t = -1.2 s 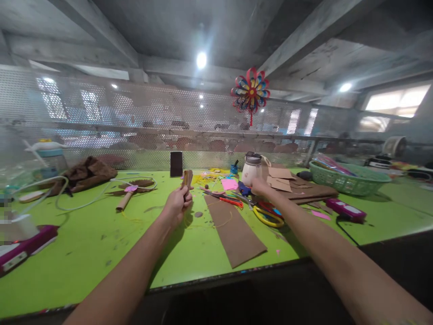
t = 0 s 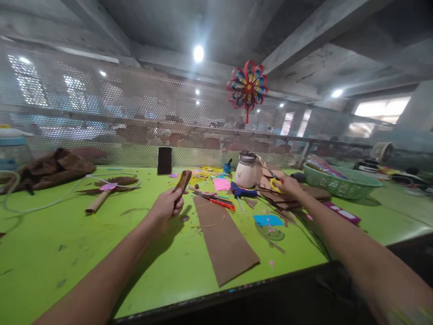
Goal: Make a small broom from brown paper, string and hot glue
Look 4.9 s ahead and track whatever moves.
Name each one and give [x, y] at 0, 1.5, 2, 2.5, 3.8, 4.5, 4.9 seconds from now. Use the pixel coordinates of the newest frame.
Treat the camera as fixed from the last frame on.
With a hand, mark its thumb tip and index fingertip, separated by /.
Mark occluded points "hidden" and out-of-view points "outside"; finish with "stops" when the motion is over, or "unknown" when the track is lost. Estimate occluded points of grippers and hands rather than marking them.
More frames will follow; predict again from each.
rolled brown paper bundle with yellow string: [183, 184] [189, 186] [186, 189] [191, 192] stops
blue hot glue gun: [244, 191] [245, 177] [219, 180] [225, 181] stops
scissors with yellow and red handles: [273, 181] [276, 192] stops
left hand: [183, 190]/[187, 193] [188, 191]/[192, 195] [189, 193]/[191, 198] [192, 195]/[193, 201] stops
right hand: [275, 183]/[279, 183] [242, 182]/[242, 179] [218, 188]/[218, 195] [224, 184]/[223, 199] [222, 184]/[225, 200] [227, 181]/[225, 194] [224, 182]/[223, 198]

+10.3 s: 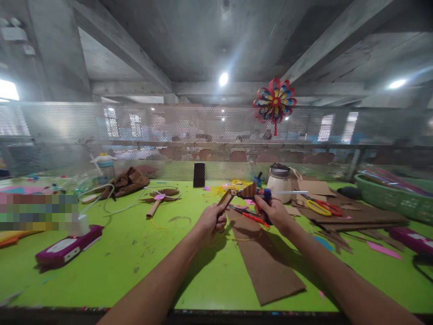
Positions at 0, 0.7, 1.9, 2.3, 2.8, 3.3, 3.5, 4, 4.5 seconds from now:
blue hot glue gun: [258, 193] [256, 195] [256, 196] [256, 196] [258, 195] [255, 199] [254, 199] [257, 197] [252, 203]
right hand: [255, 198]/[260, 214] [256, 199]/[255, 213] [255, 200]/[261, 218] [255, 200]/[261, 218] [257, 198]/[261, 213] [254, 201]/[260, 217] [253, 202]/[260, 218] [256, 201]/[260, 217] [251, 207]/[259, 223]

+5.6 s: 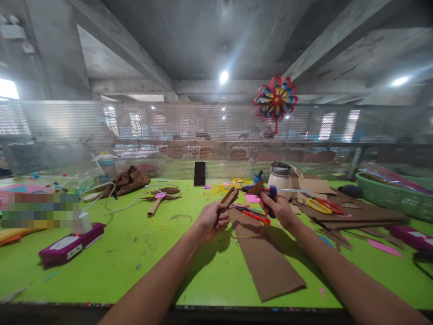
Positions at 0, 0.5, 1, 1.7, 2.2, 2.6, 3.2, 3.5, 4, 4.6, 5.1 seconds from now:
rolled brown paper bundle with yellow string: [227, 201] [226, 198] [227, 200] [237, 203] [239, 207] [237, 207] [238, 209] [238, 207] [237, 209] [238, 224] [231, 217]
blue hot glue gun: [262, 191] [256, 198] [250, 218] [252, 221] stops
left hand: [225, 207]/[230, 207] [224, 205]/[228, 206] [225, 208]/[229, 208] [234, 214]/[234, 215] [239, 207]/[238, 215] [241, 211]/[237, 217] [241, 215]/[236, 218] [239, 215]/[235, 216] [239, 214]/[234, 217] [242, 213]/[243, 219] [239, 211]/[235, 213]
right hand: [261, 194]/[264, 208] [255, 203]/[254, 202] [253, 216]/[252, 209] [236, 197]/[242, 184] [238, 200]/[239, 189] [241, 196]/[240, 191] [244, 197]/[242, 195] [246, 193]/[242, 196] [242, 203]/[241, 190] [241, 208]/[234, 193] [239, 200]/[237, 194]

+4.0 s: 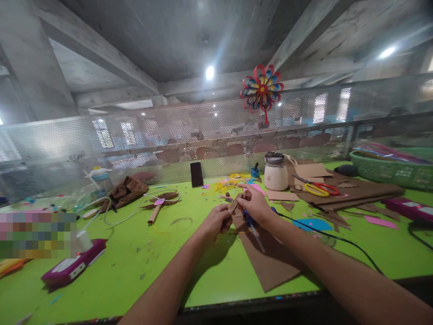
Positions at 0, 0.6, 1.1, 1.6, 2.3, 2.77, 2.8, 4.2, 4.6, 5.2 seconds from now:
rolled brown paper bundle with yellow string: [233, 206] [236, 221] [229, 215] [225, 209] [230, 215] [220, 205] [219, 204] [217, 200] [216, 200] [221, 203]
blue hot glue gun: [250, 218] [250, 218] [250, 218] [250, 218] [250, 218] [250, 218] [250, 218] [247, 215] [257, 191] [250, 199]
left hand: [235, 211]/[232, 215] [238, 210]/[241, 215] [235, 209]/[231, 211] [231, 205]/[227, 207] [235, 212]/[230, 212] [221, 201]/[222, 202] [220, 201]/[222, 201] [217, 198]/[219, 198] [217, 197]/[219, 198] [223, 201]/[224, 202]
right hand: [238, 199]/[236, 186] [237, 205]/[229, 191] [234, 197]/[232, 191] [238, 189]/[249, 202] [241, 192]/[245, 201] [244, 184]/[253, 198] [241, 187]/[251, 201] [260, 218]/[252, 213] [260, 199]/[263, 210] [253, 205]/[256, 220]

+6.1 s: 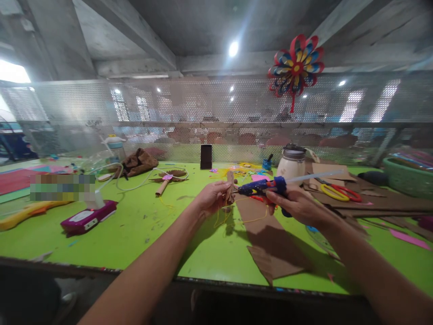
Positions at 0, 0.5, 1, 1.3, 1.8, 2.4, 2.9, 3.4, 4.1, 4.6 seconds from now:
left hand: [232, 186]/[236, 186] [234, 191]/[232, 188] [235, 192]/[233, 189] [236, 192]/[235, 191] [237, 193]/[237, 191] [237, 194]/[236, 192] [237, 195]/[236, 192] [238, 195]/[240, 193] [239, 195]/[241, 194] [237, 196]/[238, 192]

